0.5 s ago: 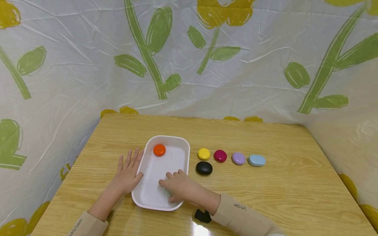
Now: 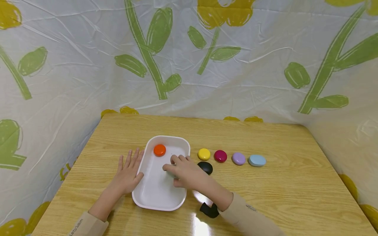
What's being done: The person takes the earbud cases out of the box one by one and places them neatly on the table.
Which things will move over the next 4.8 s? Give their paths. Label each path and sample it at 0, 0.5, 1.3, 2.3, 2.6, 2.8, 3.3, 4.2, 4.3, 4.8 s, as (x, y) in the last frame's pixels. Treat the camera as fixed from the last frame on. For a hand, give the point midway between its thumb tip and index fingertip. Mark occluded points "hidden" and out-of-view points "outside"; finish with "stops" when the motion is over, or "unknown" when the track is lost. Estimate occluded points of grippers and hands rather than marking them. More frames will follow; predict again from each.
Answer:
pale mint green earbud case: (191, 176) (213, 159) (223, 171) stops
round orange earbud case: (159, 150) (159, 150) (159, 150) (159, 150) (159, 150) (159, 150) (158, 150) (161, 153) (162, 153) (181, 151)
right hand: (177, 175) (214, 161) (225, 174) (200, 153) (179, 150) (170, 153) (163, 156) (164, 158) (165, 157) (183, 155)

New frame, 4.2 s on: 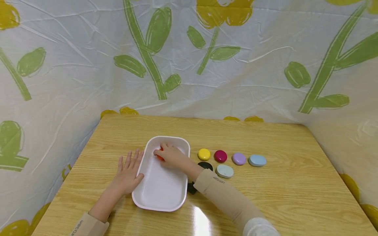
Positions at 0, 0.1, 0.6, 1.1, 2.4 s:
round orange earbud case: (161, 154) (162, 153) (181, 152) (220, 157) (241, 174)
right hand: (164, 158) (164, 158) (183, 156) (220, 161) (244, 175)

